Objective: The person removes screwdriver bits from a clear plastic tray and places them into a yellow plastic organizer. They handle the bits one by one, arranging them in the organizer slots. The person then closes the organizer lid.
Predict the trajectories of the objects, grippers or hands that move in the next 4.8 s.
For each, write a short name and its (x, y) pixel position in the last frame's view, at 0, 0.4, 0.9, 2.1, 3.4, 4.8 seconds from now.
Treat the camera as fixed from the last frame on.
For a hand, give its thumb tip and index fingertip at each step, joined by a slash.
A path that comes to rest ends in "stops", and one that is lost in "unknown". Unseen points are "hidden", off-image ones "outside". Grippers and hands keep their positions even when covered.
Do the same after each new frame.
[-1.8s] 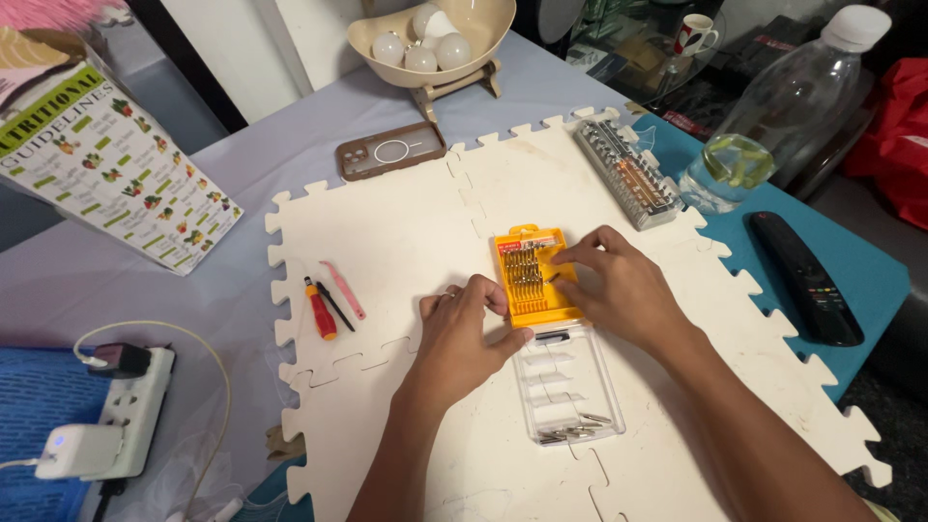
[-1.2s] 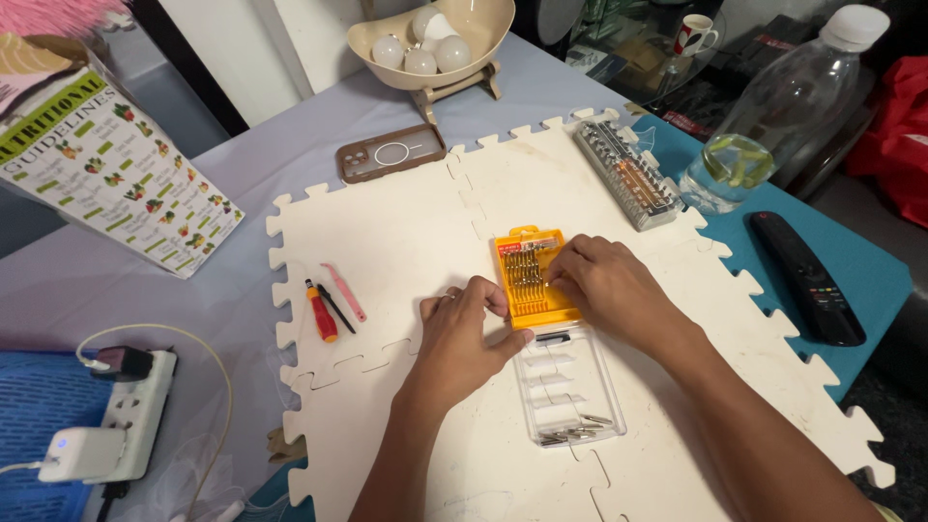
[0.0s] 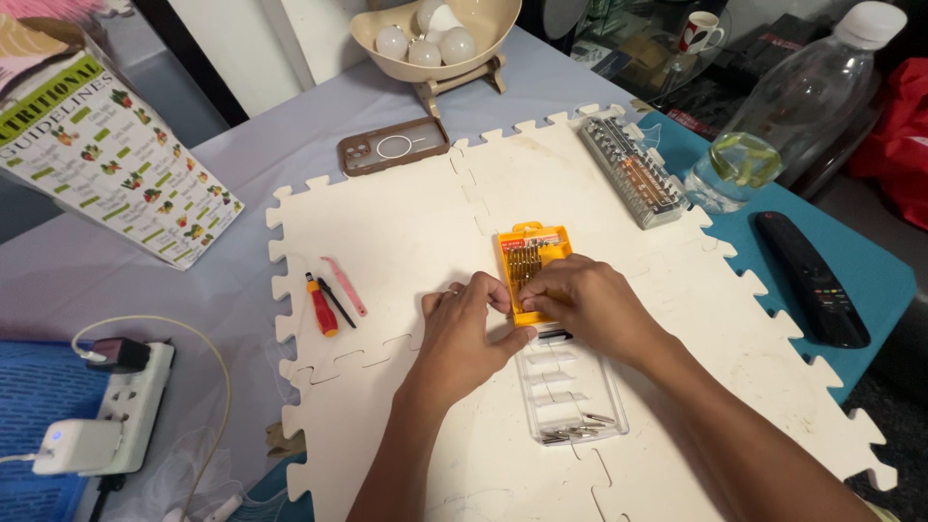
small metal screwdriver bit: hidden hidden (594, 419) (539, 296) (530, 303) hidden
right hand: (536, 306)/(528, 296) (533, 305)/(533, 289) (610, 424)/(598, 412) (550, 300)/(543, 292) (539, 303)/(537, 293) (602, 359)/(590, 349)

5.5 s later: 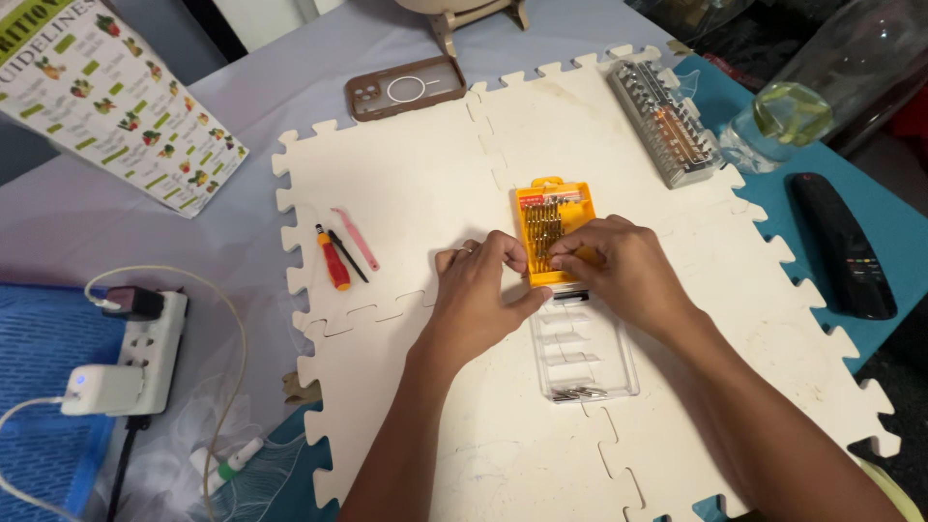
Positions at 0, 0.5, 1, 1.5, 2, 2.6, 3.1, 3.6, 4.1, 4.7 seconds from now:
right hand: (563, 265)/(559, 251) (561, 264)/(555, 252) (558, 265)/(558, 251) (557, 264)/(563, 249) (556, 267)/(562, 250) (556, 264)/(559, 252) (612, 384)/(591, 367) (640, 406)/(603, 386) (622, 413)/(623, 386) (623, 404)/(614, 391)

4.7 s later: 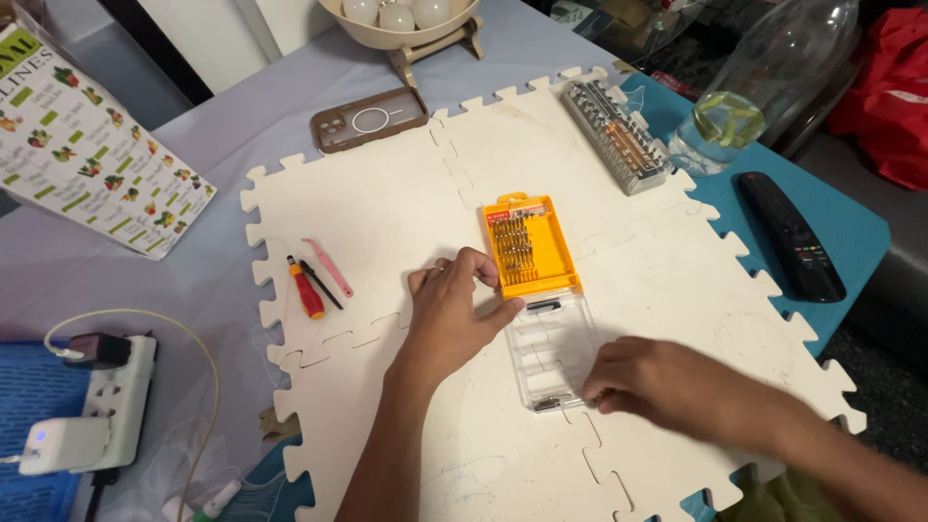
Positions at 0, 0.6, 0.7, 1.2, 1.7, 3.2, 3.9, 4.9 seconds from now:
small metal screwdriver bit: (584, 403) (522, 268) (521, 266) (521, 267) (521, 266) hidden hidden hidden
small metal screwdriver bit: hidden hidden hidden hidden hidden (595, 398) (529, 262) (525, 264)
right hand: (598, 412)/(590, 401) (536, 275)/(530, 259) (530, 271)/(530, 249) (530, 273)/(542, 246) (532, 271)/(537, 246) (605, 407)/(588, 393) (540, 269)/(533, 256) (540, 267)/(536, 259)

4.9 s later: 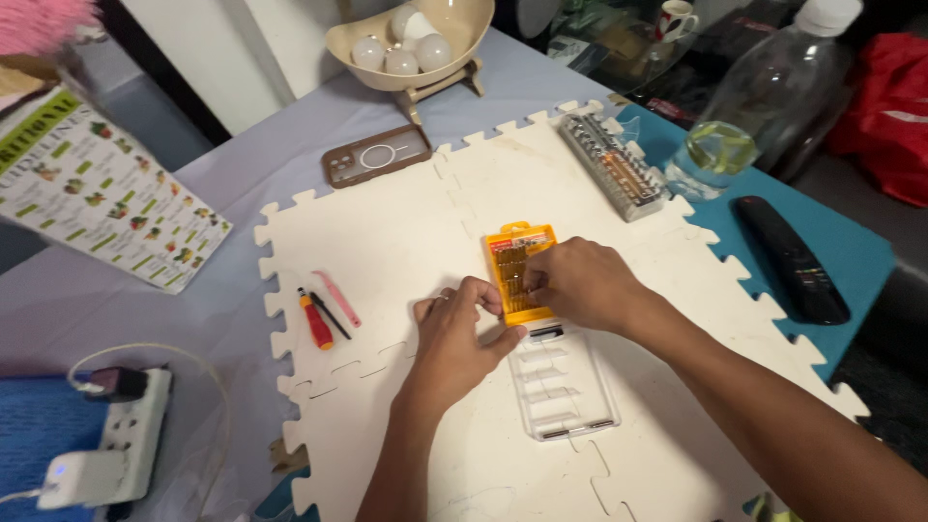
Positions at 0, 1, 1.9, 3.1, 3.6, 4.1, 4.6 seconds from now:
small metal screwdriver bit: (597, 423) (597, 423) (597, 423) (597, 429) (594, 428) (571, 358) (551, 297)
right hand: (541, 297)/(538, 289) (537, 295)/(535, 290) (535, 299)/(536, 293) (624, 440)/(602, 418) (619, 439)/(599, 417) (615, 437)/(606, 419) (558, 303)/(557, 296)

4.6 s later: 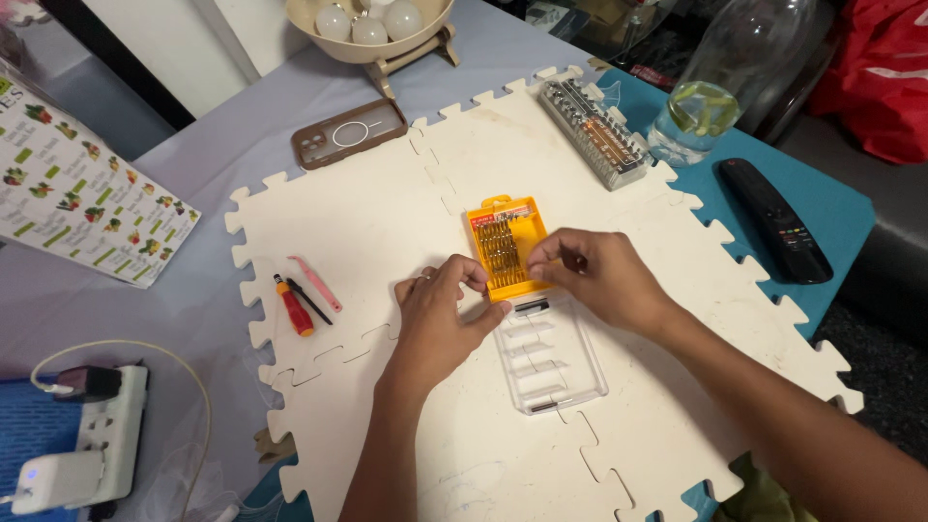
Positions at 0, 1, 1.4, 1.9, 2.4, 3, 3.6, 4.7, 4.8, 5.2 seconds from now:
small metal screwdriver bit: (544, 407) (544, 407) (544, 407) (544, 407) (561, 403) (582, 397) hidden (520, 257) (519, 259) (521, 251)
right hand: (537, 276)/(536, 269) (521, 271)/(521, 262) (526, 273)/(526, 266) (522, 276)/(519, 265) (549, 430)/(529, 412) (603, 410)/(580, 390) (590, 415)/(577, 387) (524, 265)/(520, 258) (525, 266)/(521, 258) (531, 260)/(518, 250)

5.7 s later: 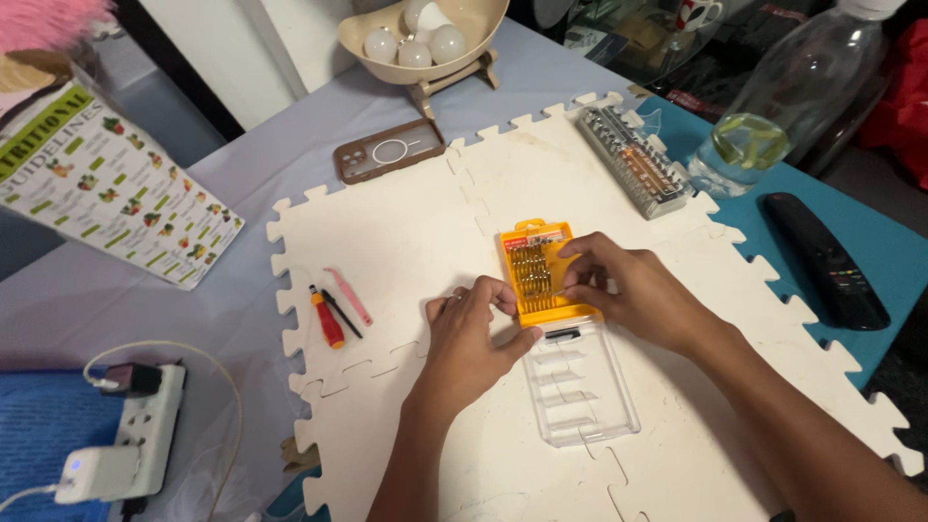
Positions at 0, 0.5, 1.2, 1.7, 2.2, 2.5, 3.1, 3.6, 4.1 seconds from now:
right hand: (572, 295)/(566, 256) (566, 293)/(558, 253) (559, 293)/(555, 239) (559, 296)/(552, 261) (557, 288)/(559, 282) (559, 292)/(556, 282) (556, 297)/(558, 289) stops

